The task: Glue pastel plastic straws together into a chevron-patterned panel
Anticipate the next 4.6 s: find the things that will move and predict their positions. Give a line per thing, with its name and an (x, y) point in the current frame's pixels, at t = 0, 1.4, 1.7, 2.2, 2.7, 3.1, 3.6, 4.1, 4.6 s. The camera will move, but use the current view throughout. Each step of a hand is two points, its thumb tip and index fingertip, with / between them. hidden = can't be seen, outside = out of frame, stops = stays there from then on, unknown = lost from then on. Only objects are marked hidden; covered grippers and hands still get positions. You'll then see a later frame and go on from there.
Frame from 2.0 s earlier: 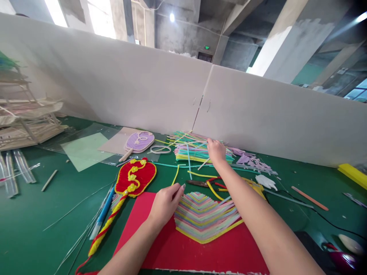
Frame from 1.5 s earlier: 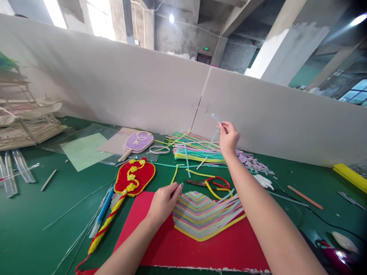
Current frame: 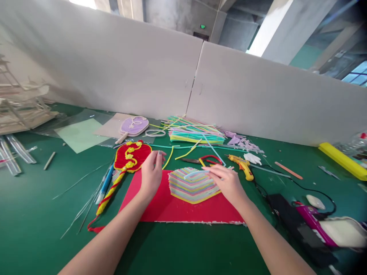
short light blue straw: (196, 173) (208, 190) (220, 193) (200, 200) (195, 205) (194, 205) (194, 204) (195, 202) (192, 201)
left hand: (161, 153)/(166, 156) (197, 221)/(199, 224) (205, 228)/(207, 230) (194, 238)/(190, 206) (196, 241)/(187, 204) (194, 234)/(183, 203) (195, 231)/(188, 202) (194, 230)/(191, 203) (192, 230)/(190, 204)
right hand: (208, 173)/(201, 170) (227, 195)/(228, 177) (211, 208)/(202, 210) (214, 212)/(207, 205) (209, 213)/(203, 209) (208, 215)/(201, 208) (209, 211)/(202, 208) (204, 206)/(200, 204) (194, 200)/(191, 202)

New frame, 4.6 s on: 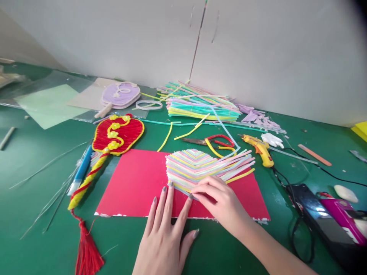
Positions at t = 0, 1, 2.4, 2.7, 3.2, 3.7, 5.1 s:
left hand: (193, 227)/(192, 198) (182, 227)/(179, 195) (186, 217)/(178, 193) (185, 216)/(178, 192) (186, 221)/(183, 194) (195, 230)/(183, 196) (182, 188)/(187, 188)
right hand: (197, 193)/(192, 194) (197, 196)/(193, 196) (197, 196)/(194, 199) (197, 196)/(194, 198) (197, 196)/(194, 199) (197, 196)/(194, 199) (204, 194)/(201, 195)

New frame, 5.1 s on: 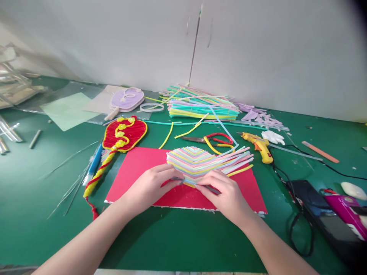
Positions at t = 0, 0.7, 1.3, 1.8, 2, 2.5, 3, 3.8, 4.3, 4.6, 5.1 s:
left hand: (179, 181)/(184, 181) (171, 182)/(178, 171) (191, 227)/(184, 191) (193, 223)/(186, 189) (193, 221)/(186, 189) (196, 221)/(186, 187) (196, 223)/(189, 189) (196, 221)/(190, 188) (196, 221)/(190, 188) (195, 220)/(190, 188) (194, 220)/(193, 189)
right hand: (199, 186)/(197, 187) (200, 191)/(198, 193) (197, 194)/(195, 195) (198, 191)/(195, 192) (198, 191)/(195, 193) (197, 192)/(195, 193) (202, 191)/(198, 190) (201, 190)/(195, 188) (202, 188)/(195, 188) (211, 186)/(208, 187) (218, 184)/(215, 184)

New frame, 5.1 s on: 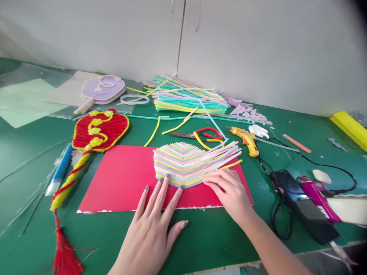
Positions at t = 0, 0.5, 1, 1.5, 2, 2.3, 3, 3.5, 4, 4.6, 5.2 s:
short light blue straw: (186, 187) (192, 196) (188, 261) hidden hidden hidden hidden hidden hidden hidden hidden
pastel chevron straw panel: (183, 163) (183, 163) (183, 163) (183, 163) (183, 163) (183, 163) (183, 163) (183, 163) (183, 163) (183, 168) (188, 172)
yellow hot glue gun: (247, 139) (247, 139) (250, 137) (284, 147) (239, 171) (230, 171) (232, 190) (231, 188) (213, 178) (224, 173) (226, 172)
left hand: (184, 220)/(183, 189) (182, 216)/(178, 186) (179, 214)/(173, 185) (168, 208)/(164, 182) (165, 202)/(155, 178) (168, 203)/(153, 178) outside unknown
right hand: (208, 181)/(205, 181) (270, 165)/(267, 162) (252, 139)/(251, 143) (277, 164)/(276, 150) (238, 183)/(240, 173) (231, 184)/(233, 175) (235, 204)/(236, 193) (233, 203)/(235, 190) (202, 191)/(219, 175) (213, 184)/(224, 174) (213, 183)/(226, 175)

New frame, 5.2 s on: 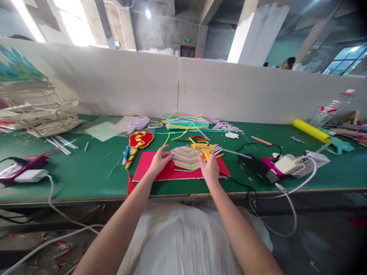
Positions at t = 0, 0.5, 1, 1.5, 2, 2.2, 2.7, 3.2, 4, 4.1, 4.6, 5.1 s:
pastel chevron straw panel: (188, 158) (190, 158) (190, 158) (187, 156) (186, 155) (184, 155) (182, 152) (175, 139) (173, 144) stops
yellow hot glue gun: (204, 148) (206, 147) (206, 147) (206, 149) (209, 149) (205, 157) (208, 157) (211, 143) (199, 147) stops
left hand: (174, 154)/(170, 147) (180, 156)/(180, 155) (188, 163)/(187, 159) (181, 156)/(180, 156) (181, 155)/(181, 154) (180, 155)/(180, 154) (177, 152)/(177, 153) (174, 150)/(173, 146) stops
right hand: (200, 157)/(209, 155) (202, 155)/(209, 154) (201, 155)/(209, 154) (201, 157)/(206, 155) (203, 158)/(209, 155) (202, 165)/(210, 161) (203, 166)/(208, 163) (205, 149)/(212, 147) (197, 155)/(200, 150) stops

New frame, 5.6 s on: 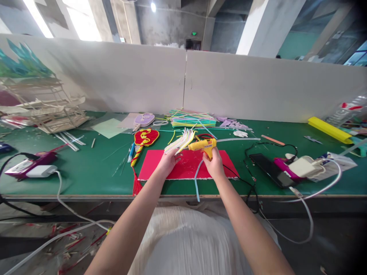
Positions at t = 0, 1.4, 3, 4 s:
yellow hot glue gun: (205, 146) (210, 143) (214, 142) (215, 142)
right hand: (205, 154)/(206, 147) (209, 152)/(211, 149) (213, 152)/(214, 148) (214, 152)/(216, 148)

